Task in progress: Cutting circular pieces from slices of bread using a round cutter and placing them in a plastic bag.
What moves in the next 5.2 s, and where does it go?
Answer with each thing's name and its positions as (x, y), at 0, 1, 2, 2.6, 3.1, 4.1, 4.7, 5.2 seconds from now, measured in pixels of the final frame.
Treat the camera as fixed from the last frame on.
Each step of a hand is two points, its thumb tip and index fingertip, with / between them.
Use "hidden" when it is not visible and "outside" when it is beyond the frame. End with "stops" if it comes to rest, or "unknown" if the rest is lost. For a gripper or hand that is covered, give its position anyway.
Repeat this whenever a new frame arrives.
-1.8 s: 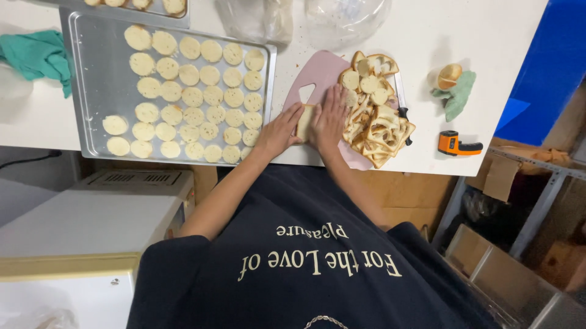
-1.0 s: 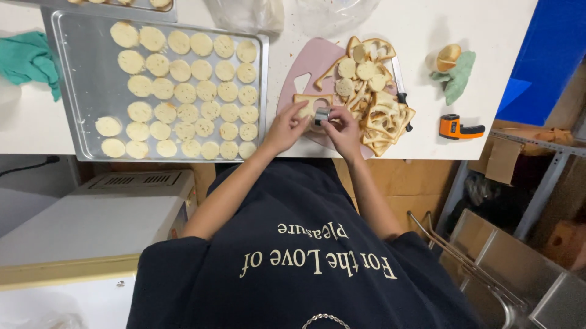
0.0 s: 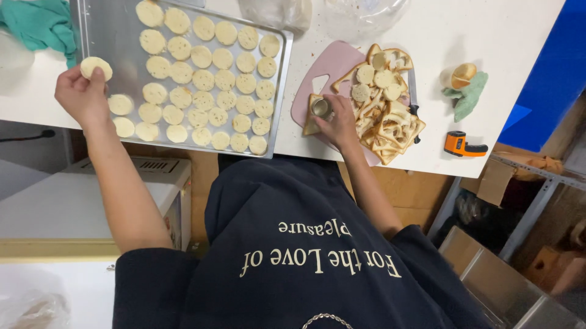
round metal cutter: (320, 108) (312, 104) hidden (330, 105) (336, 110) (321, 121) (321, 124) hidden
slice of white bread: (317, 116) (317, 116) hidden (322, 117) (324, 115) (324, 115) (330, 111) hidden
round bread piece: (96, 69) (122, 82) (131, 90) stops
round bread piece: hidden hidden hidden hidden (291, 97) (135, 67) stops
left hand: (97, 69)/(84, 66) (135, 84)/(124, 74) (305, 131)/(303, 127) (311, 129)/(310, 110) (292, 101)/(294, 87) (237, 90)/(234, 78) (308, 136)/(307, 119) (309, 133)/(307, 121)
right hand: (315, 119)/(324, 96) (321, 86)/(329, 68) (321, 84)/(336, 68) (325, 113)/(333, 96) (340, 113)/(342, 105) (315, 132)/(324, 113) (314, 135)/(322, 113) (314, 97)/(323, 74)

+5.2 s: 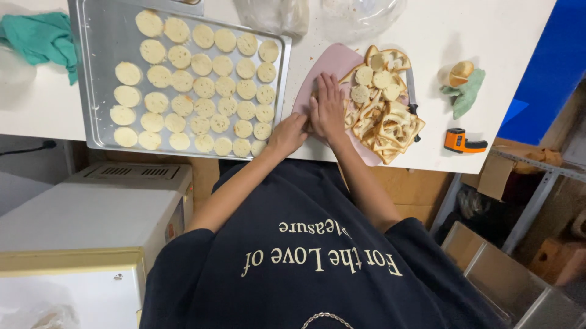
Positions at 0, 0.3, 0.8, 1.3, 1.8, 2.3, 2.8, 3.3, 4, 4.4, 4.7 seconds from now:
round metal cutter: hidden hidden hidden hidden (347, 118) (368, 118) (369, 112) (360, 118) (335, 122) stops
metal baking tray: (181, 79) (181, 79) (181, 79) (181, 79) (181, 79) (181, 79) (181, 79) (181, 79) (181, 79) (176, 90) (173, 86)
pink cutting board: (344, 102) (344, 102) (348, 111) stops
round bread piece: hidden hidden hidden hidden hidden (347, 110) (289, 130) (131, 97) (113, 61) (101, 61) (101, 61)
left hand: (307, 135)/(305, 123) (307, 133)/(306, 125) (305, 130)/(304, 124) (303, 131)/(304, 125) (322, 131)/(318, 122) (347, 113)/(348, 95) (278, 124)/(286, 109) (139, 94)/(129, 87) (125, 69)/(117, 52) (106, 106)/(97, 86) (107, 126)/(96, 103)
right hand: (312, 99)/(320, 76) (316, 100)/(323, 77) (308, 106)/(315, 83) (319, 102)/(333, 87) (347, 124)/(355, 113) (375, 118)/(370, 114) (360, 118)/(372, 98) (347, 115)/(357, 103) (272, 122)/(277, 110) (256, 119)/(259, 98) (249, 143)/(263, 119)

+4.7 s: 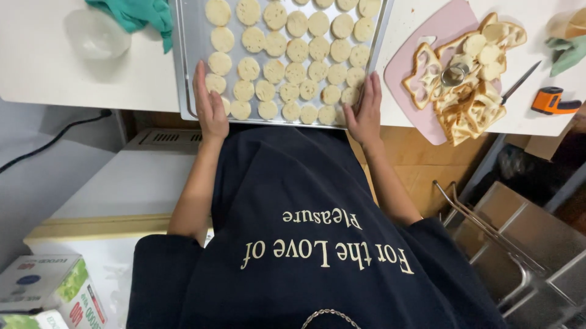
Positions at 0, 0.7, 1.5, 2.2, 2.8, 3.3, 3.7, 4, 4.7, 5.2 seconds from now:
small stack of bread rounds: hidden hidden (333, 95) (412, 83) (406, 86) stops
left hand: (215, 89)/(201, 64) (287, 103)/(282, 86) (296, 96)/(296, 88) (212, 98)/(208, 93) (221, 115)/(207, 96) (226, 114)/(212, 95) (220, 85)/(201, 74) (219, 89)/(205, 81) (286, 96)/(282, 86) (228, 49)/(215, 33)
right hand: (346, 104)/(368, 76) (308, 104)/(308, 89) (342, 99)/(349, 86) (415, 87)/(424, 80) (301, 119)/(299, 101) (292, 121)/(285, 99) (260, 85)/(253, 70) (226, 67)/(208, 55) (310, 100)/(311, 89) (311, 101)/(313, 93)

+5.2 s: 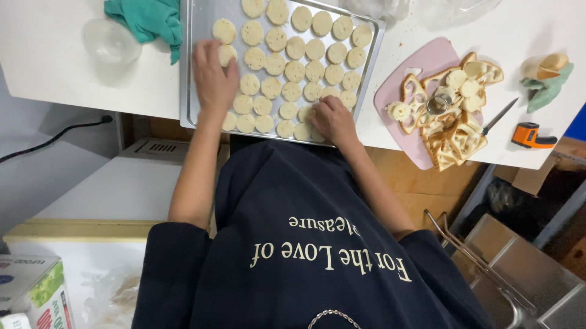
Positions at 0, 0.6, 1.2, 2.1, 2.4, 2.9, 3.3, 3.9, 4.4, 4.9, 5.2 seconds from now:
round bread piece: (226, 55) (223, 86) (227, 91) (232, 100) (244, 100) stops
round bread piece: (224, 31) (221, 64) (217, 75) (232, 81) (247, 80) stops
left hand: (237, 62)/(226, 47) (224, 83)/(221, 59) (234, 101)/(222, 78) (229, 96)/(219, 73) (228, 104)/(218, 86) (274, 151)/(284, 137) (291, 156)/(305, 131) (294, 152)/(298, 124) (285, 148)/(286, 120) (287, 142)/(289, 114) (269, 132)/(267, 115)
right hand: (312, 115)/(314, 108) (322, 127)/(321, 105) (316, 135)/(321, 108) (330, 131)/(345, 103) (356, 134)/(365, 115) (334, 154)/(321, 137) (334, 151)/(323, 127) (325, 79)/(326, 34) (379, 76)/(371, 60) (372, 109)/(365, 92) (370, 117)/(369, 112)

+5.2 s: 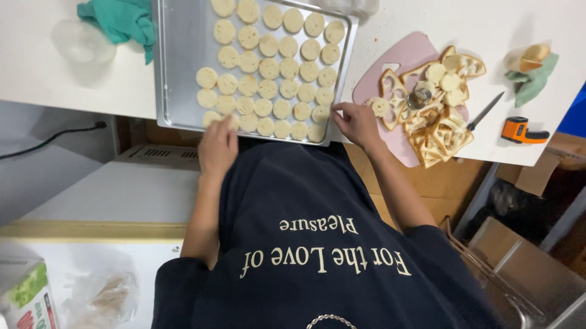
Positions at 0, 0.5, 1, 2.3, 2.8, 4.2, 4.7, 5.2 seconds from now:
thin clear plastic bag: (353, 7) (353, 7) (353, 7) (353, 7) outside (184, 142) (132, 169) (138, 126)
round bread piece: (207, 78) (207, 78) (207, 78) (196, 80) (174, 93) (160, 85) (165, 95) (151, 128)
round bread piece: (211, 120) (209, 125) (203, 103) (196, 80) (175, 93) (160, 85) (165, 95) (151, 128)
left hand: (233, 132)/(230, 115) (214, 126)/(201, 118) (209, 105)/(194, 98) (195, 93)/(196, 74) (176, 106)/(168, 80) (187, 156)/(182, 147) (121, 185)/(112, 182) (134, 123)/(132, 125)
right hand: (333, 115)/(332, 109) (332, 119)/(333, 114) (332, 119)/(334, 115) (335, 119)/(336, 116) outside (227, 142)/(208, 110) (174, 103)/(168, 82) (174, 140)/(157, 108)

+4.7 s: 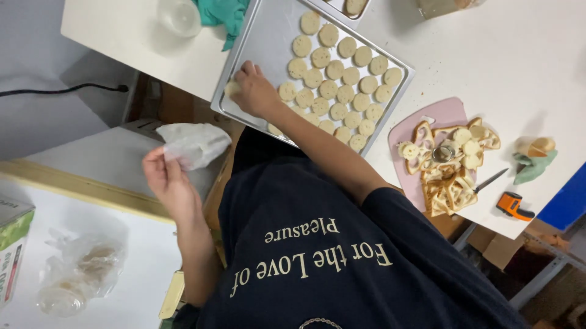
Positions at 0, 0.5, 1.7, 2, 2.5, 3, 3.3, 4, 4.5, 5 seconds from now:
thin clear plastic bag: (194, 144) (233, 111) (255, 88) (252, 86) (261, 92) (263, 94) (266, 95) (263, 94) (262, 95) (248, 100)
round bread piece: (233, 90) (245, 116) (255, 86) (252, 85) (260, 88) (265, 90) hidden hidden hidden hidden
round bread piece: (233, 90) (245, 116) hidden hidden hidden hidden hidden hidden hidden hidden
stack of bread rounds: (393, 77) (393, 77) (400, 92) (386, 108) (379, 123) (369, 142) (357, 157) (347, 172) (288, 111) (243, 100)
left hand: (172, 156)/(166, 150) (220, 106)/(217, 107) (240, 99)/(247, 93) (238, 90)/(239, 79) (246, 112)/(254, 72) (250, 113)/(259, 77) (253, 114)/(263, 78) (253, 113)/(262, 78) (265, 124)/(269, 78) (236, 120)/(236, 83)
right hand: (235, 98)/(237, 79) (248, 132)/(246, 100) (394, 92)/(404, 85) (382, 112)/(390, 94) (373, 132)/(380, 115) (360, 154)/(366, 133) (349, 170)/(357, 141) (340, 185)/(344, 161) (287, 121)/(288, 96) (363, 74)/(372, 72)

